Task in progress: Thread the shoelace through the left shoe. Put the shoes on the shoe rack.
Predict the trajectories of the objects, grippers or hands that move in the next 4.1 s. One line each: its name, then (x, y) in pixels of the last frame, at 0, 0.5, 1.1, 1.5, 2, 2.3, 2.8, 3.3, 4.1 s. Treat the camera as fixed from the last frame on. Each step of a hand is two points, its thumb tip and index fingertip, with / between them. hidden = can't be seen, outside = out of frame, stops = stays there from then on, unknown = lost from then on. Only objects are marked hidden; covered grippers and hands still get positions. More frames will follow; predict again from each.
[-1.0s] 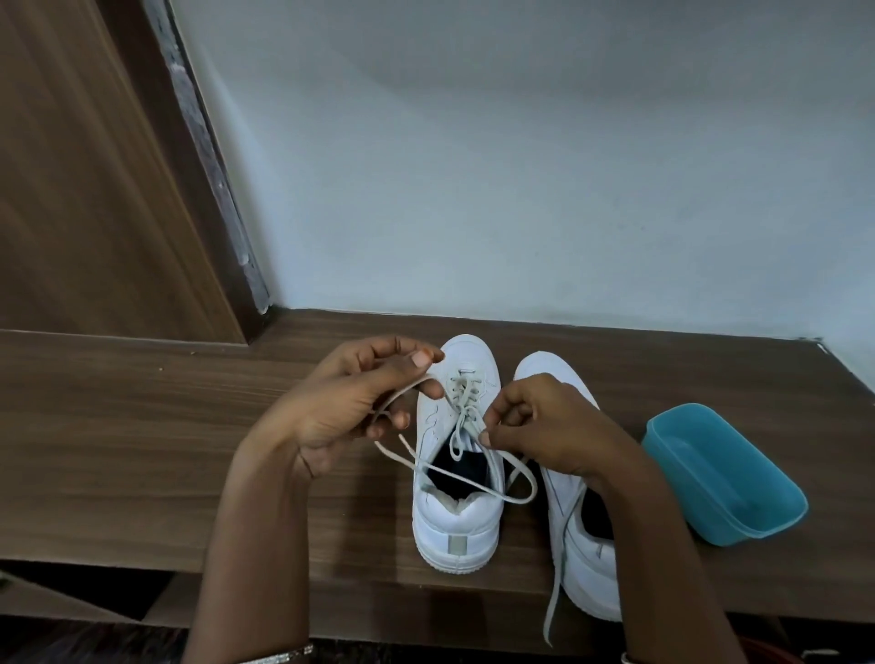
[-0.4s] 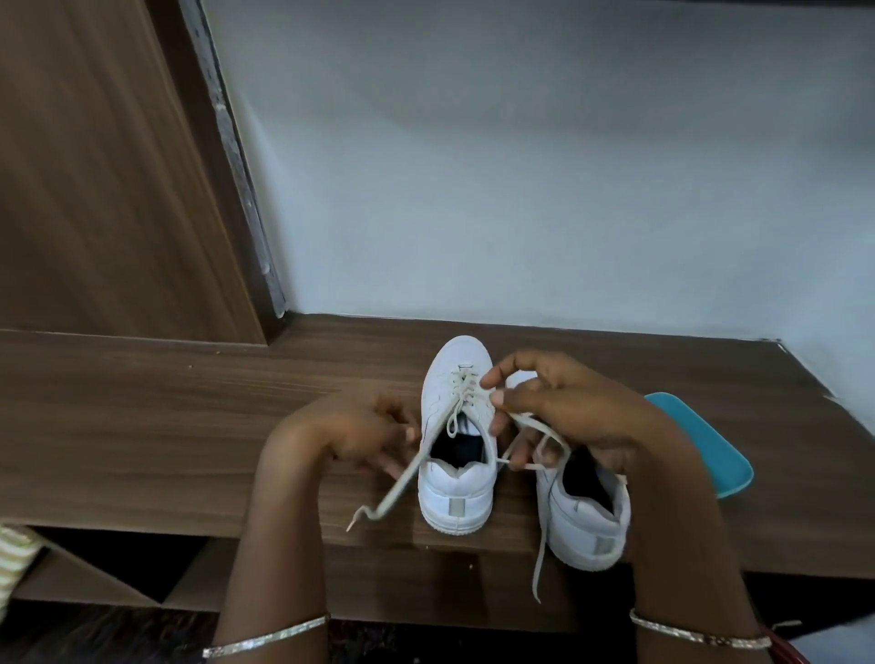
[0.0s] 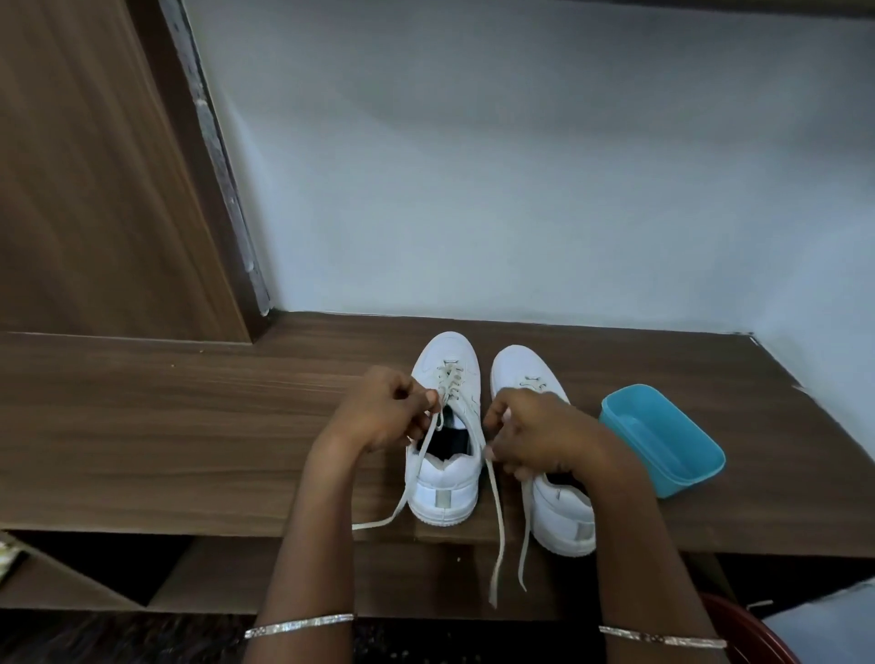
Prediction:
white sneaker: (544, 452) (544, 452) (544, 452) (544, 452) (544, 452) (544, 452) (544, 452) (544, 452) (545, 428)
turquoise plastic container: (662, 438) (662, 438) (662, 438) (675, 438) (694, 438) (788, 432) (856, 448) stops
left hand: (430, 392)/(433, 412) (469, 454)/(444, 427) (557, 426)/(564, 430) (634, 423)/(634, 398) (641, 412)/(642, 401) (737, 415)/(753, 377) (783, 439)/(777, 408) (763, 441)/(754, 413) (485, 482)/(468, 440)
right hand: (487, 450)/(488, 430) (508, 413)/(506, 413) (646, 435)/(637, 427) (672, 496)/(686, 460) (709, 472)/(712, 472) (799, 466)/(804, 465) (860, 471)/outside (803, 461)/(805, 466) (539, 507)/(547, 473)

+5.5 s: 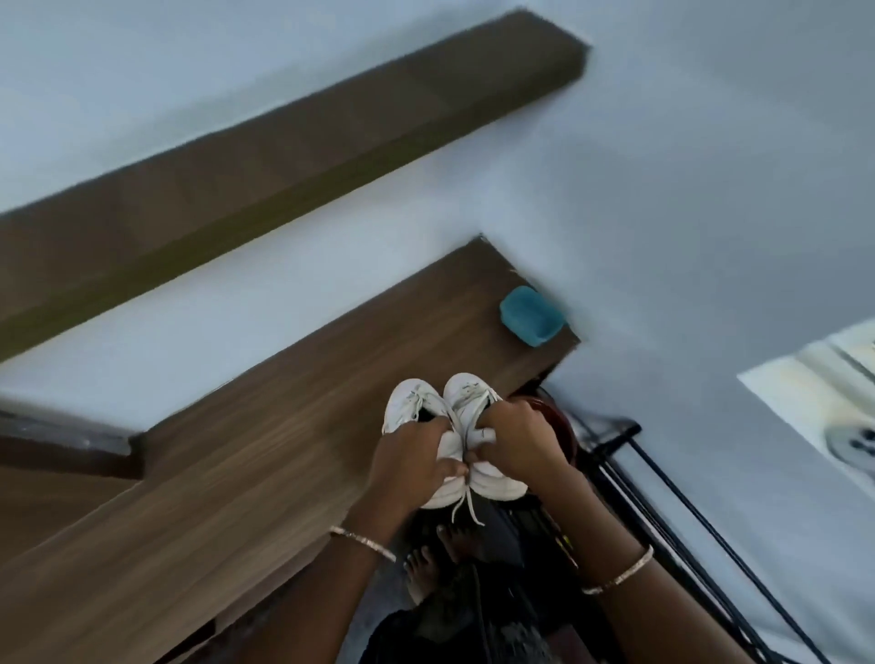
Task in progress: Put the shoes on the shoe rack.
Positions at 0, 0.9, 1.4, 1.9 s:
white sneaker: (417, 424) (666, 485) (635, 495) (636, 496)
white sneaker: (477, 427) (712, 538) (678, 543) (676, 544)
white shoelace: (413, 404) (677, 483) (640, 493) (637, 496)
left hand: (469, 463)/(451, 448) (631, 559)/(644, 541) (588, 552)/(614, 540) (606, 564)/(607, 538)
right hand: (468, 453)/(483, 439) (681, 556)/(684, 565) (633, 574)/(637, 584) (611, 573)/(626, 584)

